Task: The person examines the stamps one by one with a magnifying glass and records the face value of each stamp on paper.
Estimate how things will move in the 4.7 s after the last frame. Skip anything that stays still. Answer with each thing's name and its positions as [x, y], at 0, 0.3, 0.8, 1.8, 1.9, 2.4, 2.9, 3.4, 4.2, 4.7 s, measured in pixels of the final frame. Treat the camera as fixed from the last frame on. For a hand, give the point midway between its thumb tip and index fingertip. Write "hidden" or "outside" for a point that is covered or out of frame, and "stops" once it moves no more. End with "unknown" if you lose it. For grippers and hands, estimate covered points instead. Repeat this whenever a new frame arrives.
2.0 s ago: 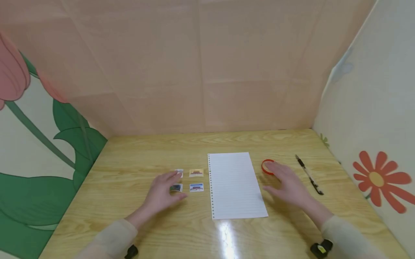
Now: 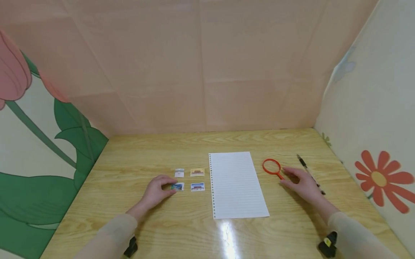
red magnifying glass: [276, 170] [276, 170] [275, 169] [257, 172] [251, 174] [215, 180] [190, 186] [184, 188] stops
right hand: [290, 175] [289, 176] [289, 175] [273, 177] [267, 177] [231, 182] [206, 186] [199, 188] stops

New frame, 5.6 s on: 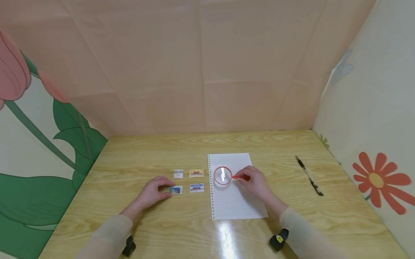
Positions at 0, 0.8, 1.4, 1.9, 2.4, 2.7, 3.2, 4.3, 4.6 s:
red magnifying glass: [229, 176] [274, 170] stops
black pen: [309, 176] [309, 176] [309, 176] [309, 176] [309, 176] [309, 176] [309, 176] [309, 176] [317, 178]
left hand: [181, 190] [181, 192] [181, 192] [182, 190] [204, 195] [220, 199] [230, 203] [228, 206] unknown
right hand: [244, 179] [289, 174] [292, 175] [294, 174] [302, 170] [307, 166] [312, 162] [309, 166] [310, 166]

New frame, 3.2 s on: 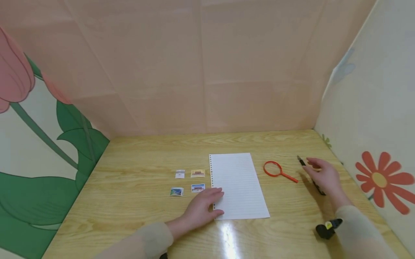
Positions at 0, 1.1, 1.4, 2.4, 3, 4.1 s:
black pen: [311, 177] [311, 177] [315, 176] [315, 175] [309, 173] [270, 180]
right hand: [314, 162] [311, 165] [312, 165] [313, 167] [305, 165] [265, 171]

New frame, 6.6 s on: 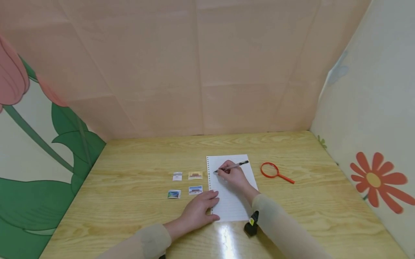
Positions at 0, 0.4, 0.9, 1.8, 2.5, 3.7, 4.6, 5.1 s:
black pen: [231, 167] [230, 168] [231, 169] [232, 169] [234, 167] [238, 167] stops
right hand: [227, 171] [226, 172] [227, 176] [229, 174] [230, 171] [235, 170] [237, 172] [234, 170]

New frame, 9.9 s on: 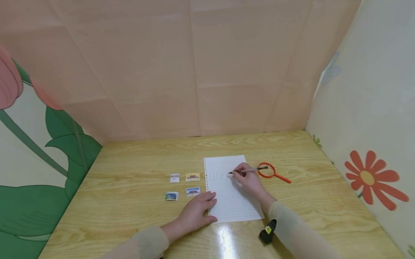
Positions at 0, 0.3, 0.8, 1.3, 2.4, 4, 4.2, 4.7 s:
black pen: [248, 170] [254, 169] [267, 176] [276, 180] [306, 174] hidden [299, 165] [299, 165]
right hand: [242, 173] [245, 170] [259, 170] [276, 164] [309, 166] [301, 165] [290, 170] [286, 174]

